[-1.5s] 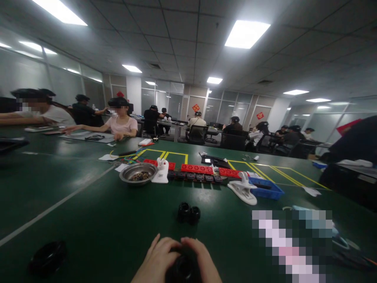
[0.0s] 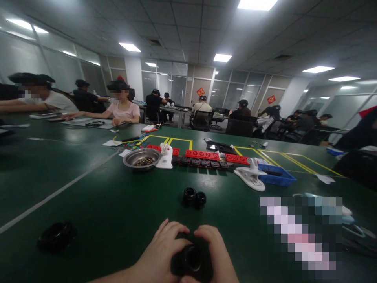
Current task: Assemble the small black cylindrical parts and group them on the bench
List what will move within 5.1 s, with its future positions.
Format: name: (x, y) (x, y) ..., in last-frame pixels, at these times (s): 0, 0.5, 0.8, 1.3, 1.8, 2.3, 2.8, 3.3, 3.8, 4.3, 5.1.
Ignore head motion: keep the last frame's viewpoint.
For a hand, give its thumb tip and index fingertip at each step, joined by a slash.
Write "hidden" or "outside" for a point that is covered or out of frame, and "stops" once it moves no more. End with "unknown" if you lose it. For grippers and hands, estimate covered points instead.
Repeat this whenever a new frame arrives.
right hand: (186, 275)/(193, 237) (206, 213)/(215, 191) (201, 204)/(207, 183) (188, 263)/(187, 224) (193, 274)/(184, 241) (198, 276)/(198, 242) (199, 274)/(195, 236) (201, 278)/(195, 238) (201, 276)/(195, 236) (200, 280)/(194, 239) (195, 274)/(200, 234)

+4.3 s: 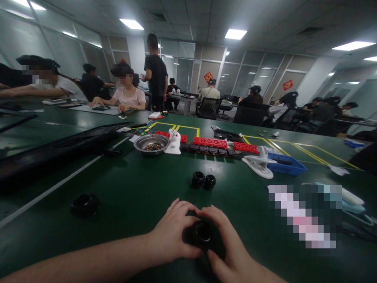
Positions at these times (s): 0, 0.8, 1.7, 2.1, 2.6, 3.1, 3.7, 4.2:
right hand: (209, 247)/(205, 214) (204, 243)/(210, 211) (203, 243)/(210, 211) (207, 244)/(207, 210) (205, 246)/(208, 209) (206, 246)/(207, 209) (203, 246)/(203, 214) (202, 249)/(205, 213)

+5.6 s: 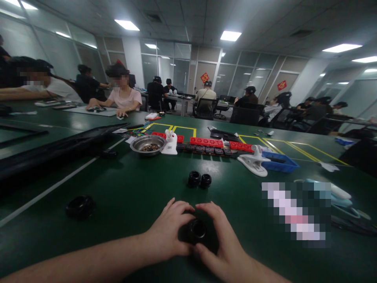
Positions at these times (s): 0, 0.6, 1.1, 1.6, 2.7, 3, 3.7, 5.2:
right hand: (202, 243)/(201, 209) (200, 241)/(203, 212) (199, 241)/(201, 211) (202, 240)/(202, 213) (204, 241)/(200, 212) (199, 242)/(202, 208) (207, 245)/(198, 217) (201, 244)/(200, 208)

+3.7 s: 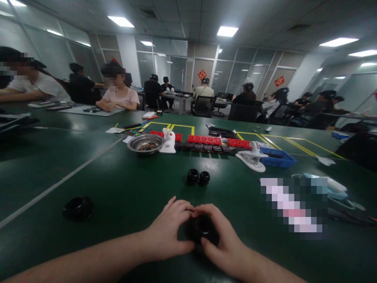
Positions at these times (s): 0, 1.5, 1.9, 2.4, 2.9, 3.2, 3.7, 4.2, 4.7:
black cylindrical threaded fitting: (202, 226) (197, 229) stops
left hand: (192, 248)/(200, 219) (196, 252)/(197, 224) stops
right hand: (207, 241)/(197, 214) (200, 240)/(198, 205) (202, 243)/(197, 210) (203, 244)/(197, 209) (201, 241)/(199, 210) (205, 244)/(197, 218) (204, 242)/(197, 212) (202, 243)/(197, 209) (201, 243)/(200, 208)

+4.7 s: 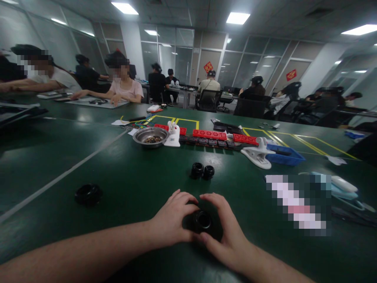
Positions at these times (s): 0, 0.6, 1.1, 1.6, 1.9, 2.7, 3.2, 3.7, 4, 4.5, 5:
left hand: (200, 241)/(202, 215) (200, 248)/(193, 215) (198, 239)/(196, 214) (198, 237)/(197, 214) (197, 237)/(199, 213) (196, 237)/(198, 213) (196, 238)/(199, 213) (196, 236)/(200, 212) (200, 240)/(199, 214) (197, 236)/(196, 212) (204, 242)/(193, 217)
right hand: (205, 233)/(205, 200) (202, 228)/(203, 204) (198, 235)/(202, 202) (200, 230)/(204, 199) (203, 231)/(203, 198) (198, 229)/(202, 197) (199, 228)/(201, 197) (199, 228)/(202, 197) (197, 238)/(202, 196) (199, 230)/(201, 200) (208, 228)/(201, 204)

